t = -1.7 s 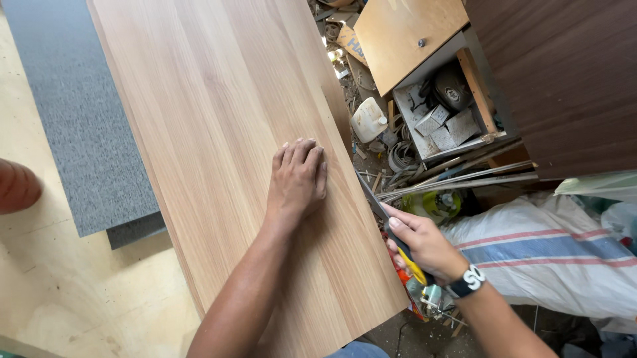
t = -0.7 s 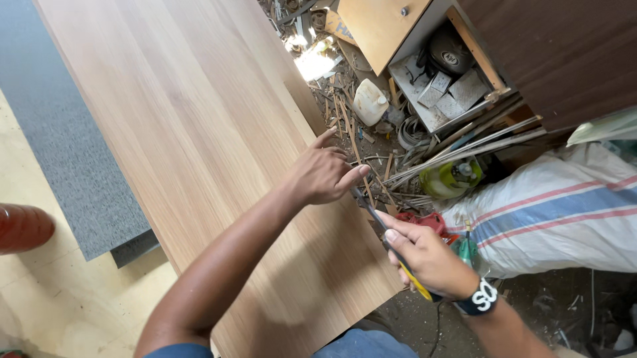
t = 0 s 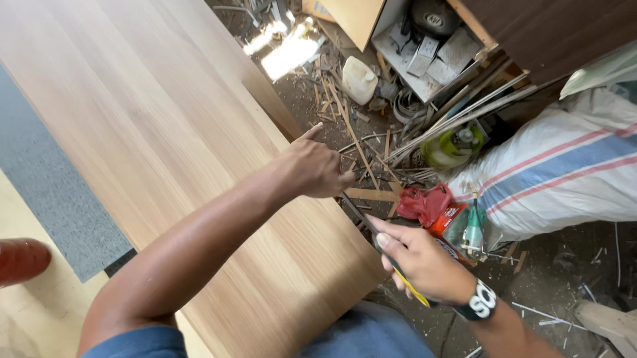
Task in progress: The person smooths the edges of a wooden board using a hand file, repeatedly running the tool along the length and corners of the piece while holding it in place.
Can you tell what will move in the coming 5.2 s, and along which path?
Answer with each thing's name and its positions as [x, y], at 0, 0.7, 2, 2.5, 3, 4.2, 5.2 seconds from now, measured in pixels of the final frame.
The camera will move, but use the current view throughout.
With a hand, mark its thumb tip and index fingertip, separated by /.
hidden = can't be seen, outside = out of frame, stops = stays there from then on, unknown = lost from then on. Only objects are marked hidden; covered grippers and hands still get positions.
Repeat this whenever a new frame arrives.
flat hand file with black and yellow handle: [378, 239] [361, 243] [394, 285] [395, 286] [399, 289] [475, 276] hidden
left hand: [349, 183]/[315, 193] [285, 180]/[279, 151] [290, 181]/[285, 154] [290, 180]/[287, 154] [290, 181]/[287, 156] outside/[453, 336] [372, 262]/[348, 236]
right hand: [377, 243]/[365, 219] [368, 253]/[360, 228] [401, 297]/[388, 267] [411, 306]/[396, 276] [411, 309]/[396, 281] [478, 292]/[479, 266] unknown

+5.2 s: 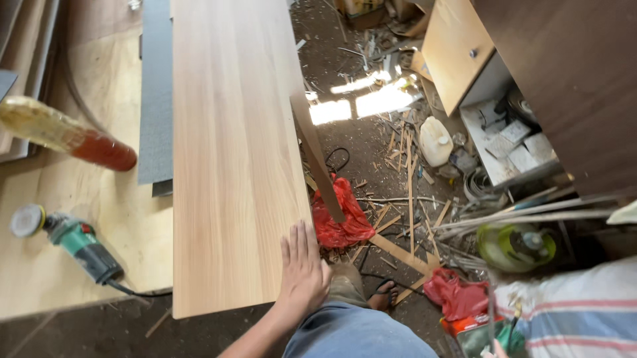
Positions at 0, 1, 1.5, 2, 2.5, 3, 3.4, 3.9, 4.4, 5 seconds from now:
flat hand file with black and yellow handle: hidden hidden outside [286, 79] [289, 109] [292, 99] [283, 82] [288, 71] [273, 42] [272, 22]
thin wood-grain laminate offcut strip: [317, 159] [306, 124] [308, 132] [307, 130] [314, 153] [310, 137] [310, 125] [310, 117] [308, 103] [302, 84]
left hand: [325, 263]/[309, 226] [289, 116]/[293, 119] [314, 94]/[319, 102] [315, 123]/[307, 144] [315, 138]/[307, 166] [315, 125]/[306, 150] [312, 110]/[303, 137] [309, 91]/[303, 114] [301, 62]/[294, 93] [294, 37]/[290, 77]

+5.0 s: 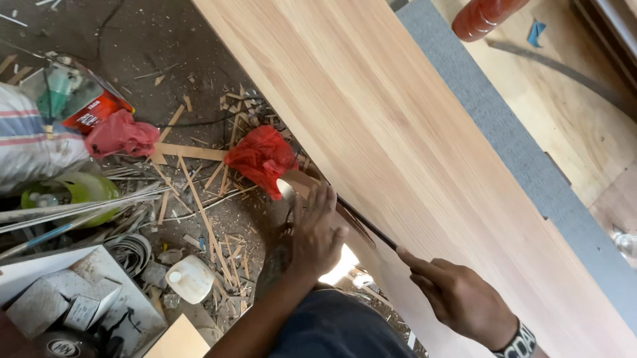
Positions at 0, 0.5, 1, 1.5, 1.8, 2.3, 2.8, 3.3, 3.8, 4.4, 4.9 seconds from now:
flat hand file with black and yellow handle: [392, 245] [391, 261] [428, 294] [435, 307] [440, 325] [452, 346] outside outside outside outside outside
thin wood-grain laminate offcut strip: [317, 194] [323, 222] [351, 250] [370, 265] [374, 284] [394, 309] [425, 338] [423, 340] [420, 353] outside outside
left hand: [343, 228]/[331, 189] [358, 247]/[342, 208] [390, 291]/[368, 238] [407, 307]/[379, 250] [412, 324]/[385, 268] [428, 348]/[400, 290] outside/[418, 311] outside/[423, 314] outside/[422, 327] outside/[438, 348] outside
right hand: [409, 280]/[394, 248] [414, 294]/[399, 267] [453, 333]/[435, 299] [459, 344]/[441, 311] outside/[445, 324] outside/[464, 350] outside outside outside outside outside

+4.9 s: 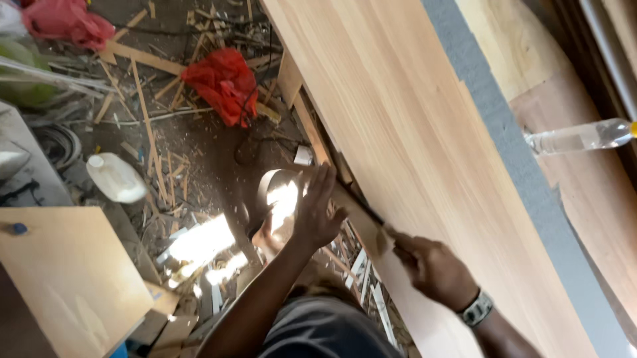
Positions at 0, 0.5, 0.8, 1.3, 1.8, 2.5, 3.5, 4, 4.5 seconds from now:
flat hand file with black and yellow handle: [381, 225] [419, 248] [419, 259] [417, 281] [436, 302] [445, 337] outside outside outside
thin wood-grain laminate offcut strip: [314, 177] [320, 182] [324, 194] [330, 213] [345, 227] [366, 257] [398, 313] [409, 336] outside
left hand: [350, 212]/[336, 165] [366, 233]/[354, 175] [375, 242]/[358, 187] [384, 273]/[364, 220] [403, 296]/[379, 240] [420, 330]/[392, 271] outside/[421, 318] outside/[438, 341] outside
right hand: [398, 255]/[387, 226] [424, 275]/[412, 242] [425, 287]/[413, 254] [432, 317]/[420, 283] [453, 342]/[440, 307] outside/[451, 339] outside outside outside

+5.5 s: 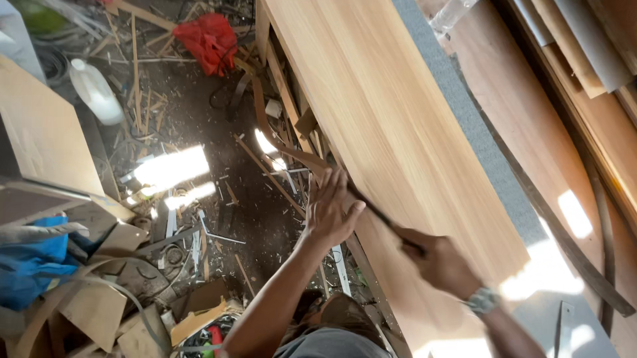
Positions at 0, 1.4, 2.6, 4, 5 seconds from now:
flat hand file with black and yellow handle: [392, 227] [416, 278] [444, 328] outside outside
thin wood-grain laminate offcut strip: [304, 159] [324, 246] [344, 269] hidden hidden
left hand: [356, 204]/[342, 172] [385, 249]/[361, 210] [408, 294]/[384, 253] [431, 348]/[401, 288] outside
right hand: [404, 253]/[393, 229] [428, 301]/[415, 274] [455, 356]/[440, 324] outside outside

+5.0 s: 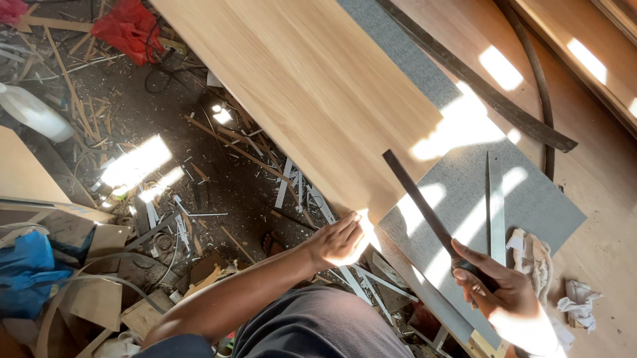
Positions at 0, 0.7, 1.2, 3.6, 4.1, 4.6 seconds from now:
flat hand file with black and yellow handle: [445, 237] [343, 221] [346, 242] [311, 146] outside [242, 3]
left hand: [366, 234]/[365, 230] [305, 215]/[295, 181] [312, 238]/[300, 206] [191, 46]/[187, 38] outside outside
right hand: [460, 283]/[459, 243] [359, 246]/[344, 223] [364, 262]/[351, 244] [381, 64]/[384, 79] outside [243, 21]/[250, 17]

